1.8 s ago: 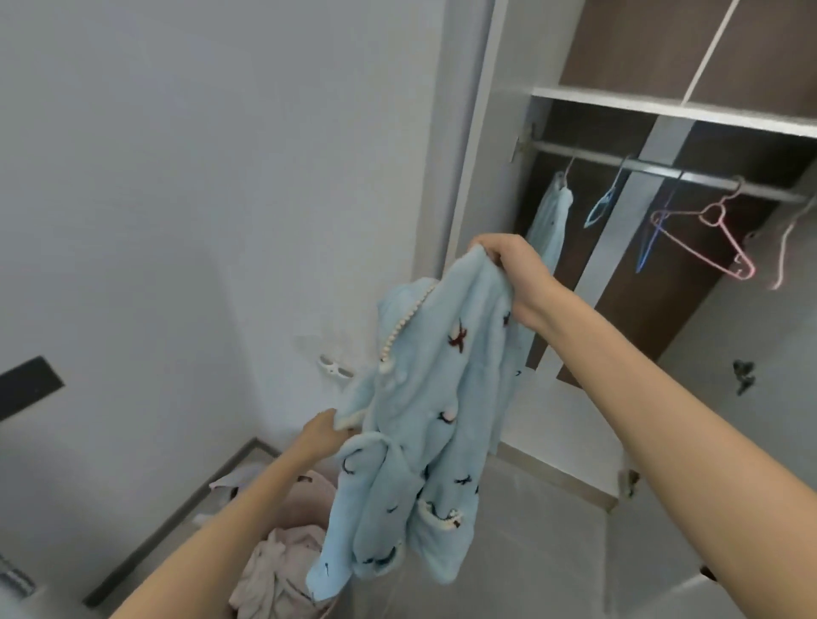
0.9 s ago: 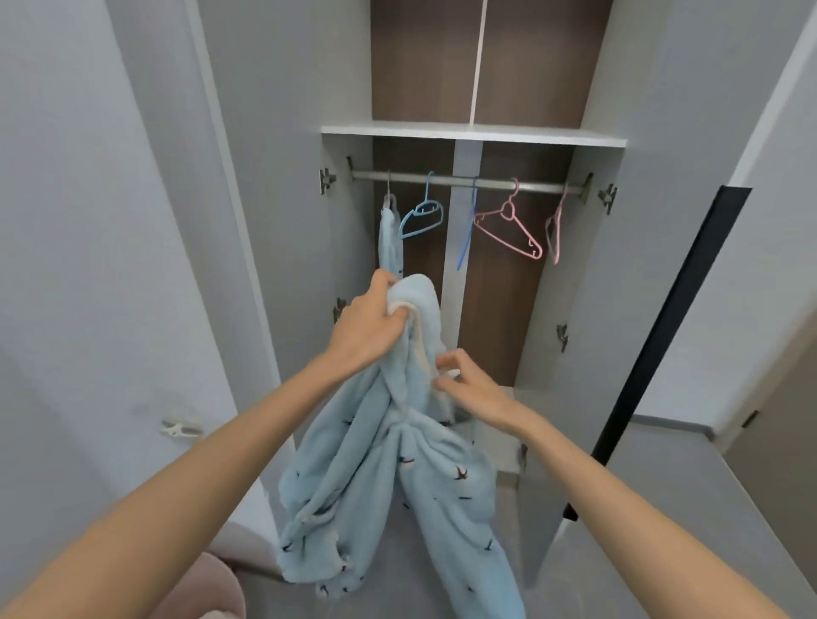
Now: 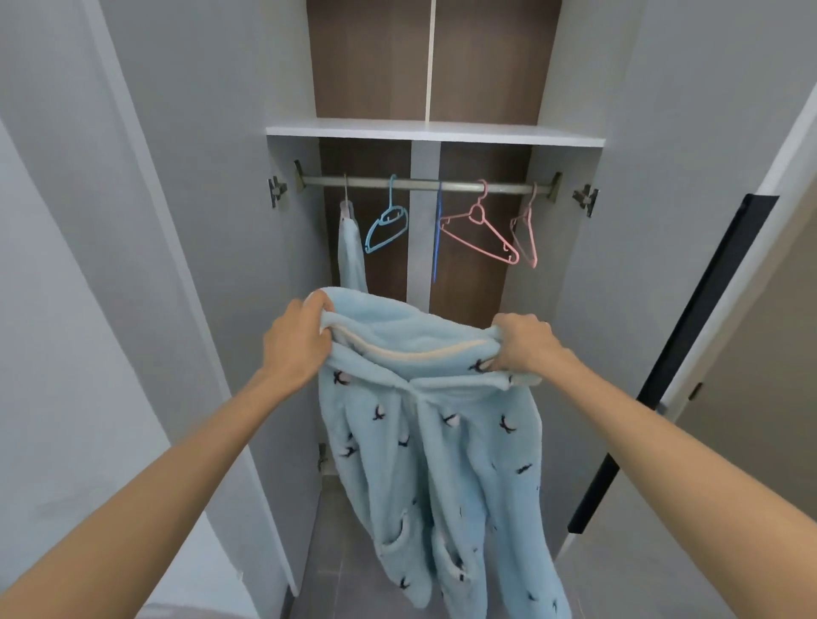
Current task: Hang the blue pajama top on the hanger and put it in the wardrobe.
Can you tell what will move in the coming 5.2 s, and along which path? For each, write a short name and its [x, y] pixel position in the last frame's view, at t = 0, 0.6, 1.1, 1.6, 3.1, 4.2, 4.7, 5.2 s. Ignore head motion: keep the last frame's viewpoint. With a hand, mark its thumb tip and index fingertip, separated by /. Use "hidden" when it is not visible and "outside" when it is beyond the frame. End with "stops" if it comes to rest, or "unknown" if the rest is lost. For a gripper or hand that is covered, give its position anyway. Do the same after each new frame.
light blue pajama top: [434, 440] [405, 406] [413, 365] [392, 307] [358, 303] [399, 373] [421, 356] [441, 321]
light blue plastic hanger: [387, 226] [387, 226] [387, 226] [387, 226] [412, 225] [490, 311] [484, 317] [503, 304]
left hand: [318, 325]/[326, 313] [334, 298]/[337, 286] [369, 281]/[367, 279] [367, 255]/[366, 247] [340, 243]/[334, 235] [392, 285]/[390, 281] [435, 271]/[435, 265] [454, 228]/[453, 213]
right hand: [483, 361]/[497, 341] [504, 299]/[494, 288] [479, 304]/[472, 301] [410, 251]/[408, 246] [410, 208]/[411, 213] [493, 290]/[499, 300] [489, 300]/[495, 315] [514, 278]/[512, 300]

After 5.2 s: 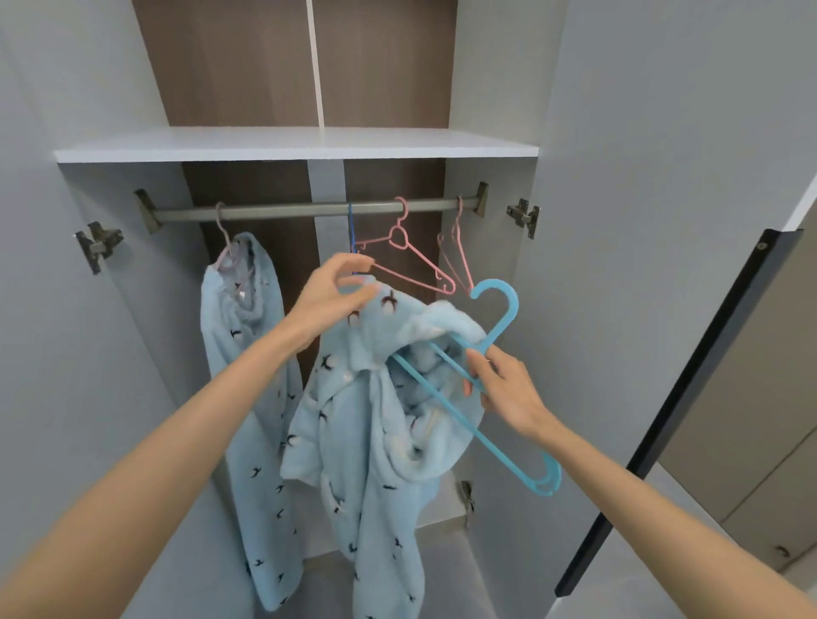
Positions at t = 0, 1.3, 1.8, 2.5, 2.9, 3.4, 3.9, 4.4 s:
light blue pajama top: [380, 428] [417, 356] [416, 374] [400, 418] [383, 437] [338, 418] [325, 430] [356, 429]
light blue plastic hanger: [462, 389] [491, 326] [528, 340] [471, 347] [460, 336] [404, 288] [359, 294] [361, 308]
left hand: [378, 287]/[374, 265] [352, 227]/[329, 204] [337, 209]/[339, 229] [391, 279]/[397, 264] [407, 296]/[387, 305] [335, 262]/[333, 273] [285, 274]/[287, 283] [295, 301]/[284, 319]
right hand: [470, 349]/[473, 380] [491, 273]/[491, 304] [533, 294]/[532, 326] [458, 305]/[474, 345] [464, 309]/[472, 314] [435, 393]/[403, 366] [448, 403]/[431, 388] [501, 344]/[478, 325]

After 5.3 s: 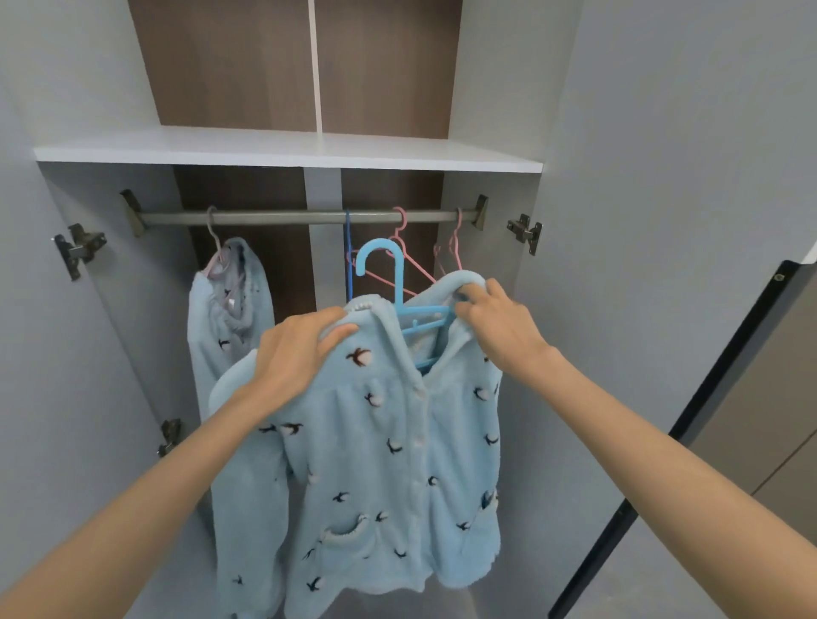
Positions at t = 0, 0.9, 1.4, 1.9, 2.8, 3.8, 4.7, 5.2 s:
light blue pajama top: [383, 447] [404, 449] [418, 426] [429, 416] [427, 464] [389, 455] [401, 469] [412, 472]
light blue plastic hanger: [408, 325] [424, 295] [441, 303] [436, 307] [431, 345] [421, 351] [435, 356] [440, 355]
left hand: [352, 323]/[347, 332] [354, 304]/[361, 311] [344, 318]/[347, 321] [364, 275]/[358, 273] [417, 327]/[400, 338] [387, 331]/[384, 353] [408, 336]/[404, 360] [365, 341]/[354, 306]
right hand: [487, 319]/[460, 303] [439, 318]/[456, 322] [477, 307]/[488, 316] [486, 321]/[497, 325] [476, 334]/[476, 339] [508, 340]/[517, 359] [474, 359]/[463, 321] [466, 343]/[466, 356]

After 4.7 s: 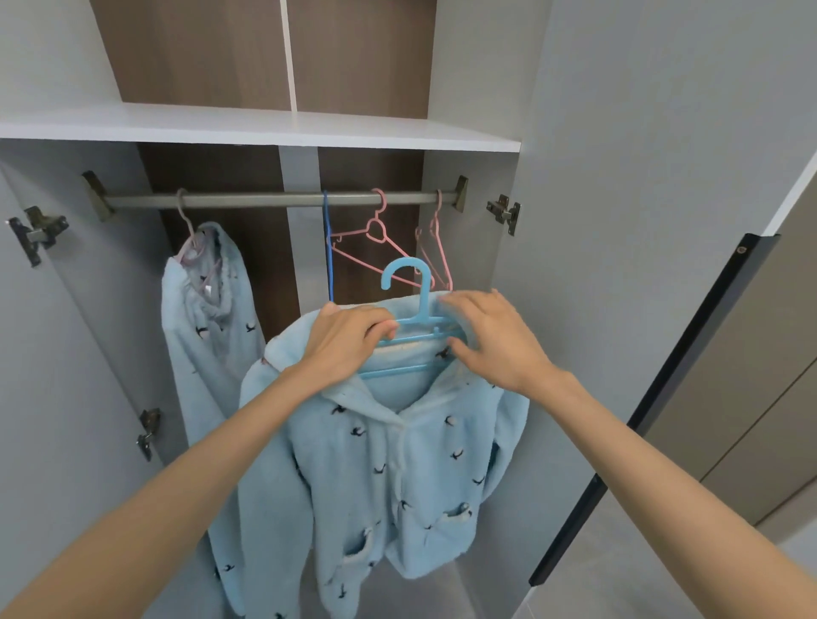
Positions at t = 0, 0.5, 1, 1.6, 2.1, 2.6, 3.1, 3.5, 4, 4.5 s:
light blue pajama top: [383, 447] [394, 450] [416, 453] [413, 448] [416, 451] [400, 463] [384, 462] [383, 464] [385, 452] [384, 460]
light blue plastic hanger: [415, 336] [420, 335] [418, 343] [416, 335] [421, 334] [405, 350] [405, 356] [421, 366] [413, 352] [416, 361]
left hand: [387, 316]/[384, 340] [345, 323]/[332, 288] [343, 304]/[333, 303] [331, 306]/[324, 310] [312, 307]/[295, 305] [365, 340]/[381, 312] [370, 333]/[375, 318] [367, 353]/[378, 342] [363, 330]/[366, 315] [376, 338]/[369, 328]
right hand: [453, 338]/[441, 300] [445, 322]/[445, 335] [444, 325]/[449, 335] [436, 318]/[433, 328] [445, 314]/[444, 324] [425, 335]/[431, 338] [427, 343]/[425, 351] [443, 352]/[449, 358] [452, 329]/[446, 324] [426, 348]/[421, 337]

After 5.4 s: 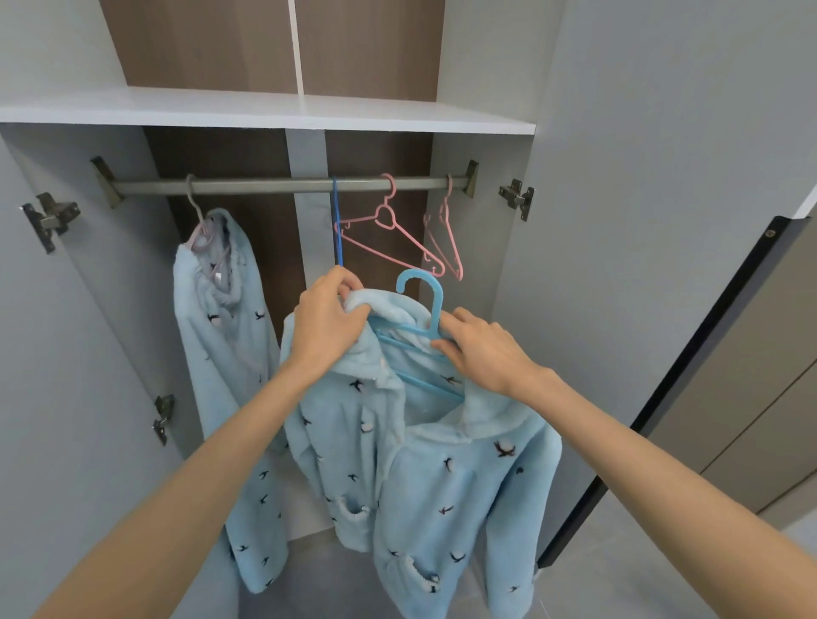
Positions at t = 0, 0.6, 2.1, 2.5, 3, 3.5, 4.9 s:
light blue pajama top: [421, 453] [430, 421] [326, 349] [304, 325] [303, 327] [294, 338] [294, 338]
light blue plastic hanger: [421, 350] [405, 299] [287, 222] [265, 183] [268, 195] [271, 206] [271, 206]
dark blue wire hanger: [338, 234] [338, 234] [338, 234] [338, 234] [338, 234] [338, 234] [311, 186]
left hand: [361, 303]/[360, 292] [353, 321]/[332, 322] [217, 230]/[221, 215] [209, 240]/[198, 216] [203, 248]/[200, 212] [237, 220]/[227, 205] [285, 234]/[267, 208]
right hand: [432, 335]/[436, 330] [418, 286]/[414, 248] [287, 226]/[285, 213] [273, 205]/[265, 152] [275, 214]/[267, 161] [278, 197]/[277, 171] [360, 230]/[358, 203]

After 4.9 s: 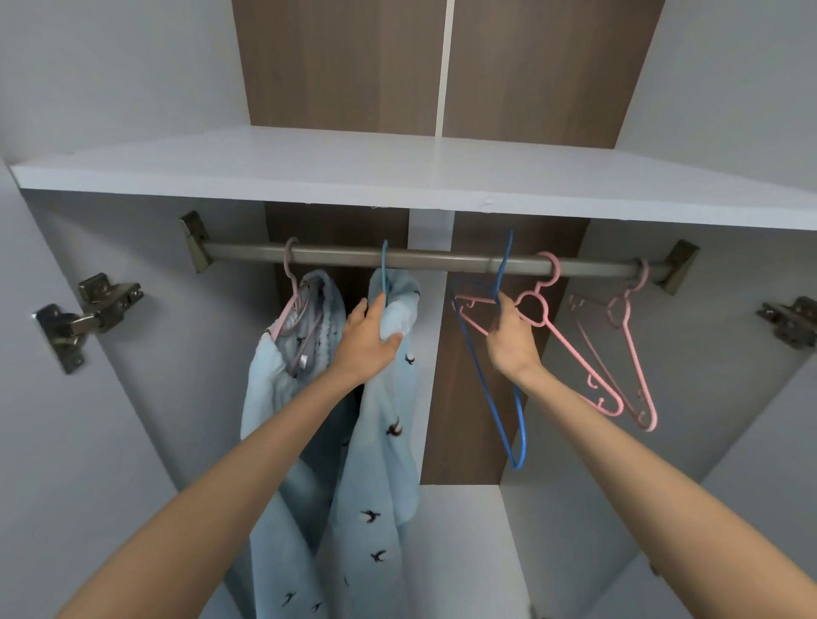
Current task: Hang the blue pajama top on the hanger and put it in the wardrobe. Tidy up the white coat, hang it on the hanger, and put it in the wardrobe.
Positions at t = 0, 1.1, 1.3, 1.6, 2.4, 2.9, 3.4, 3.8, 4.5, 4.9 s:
dark blue wire hanger: [498, 364] outside outside hidden hidden hidden outside outside outside hidden
left hand: [397, 331]/[379, 289] outside outside unknown
right hand: [501, 335]/[503, 292] outside outside unknown

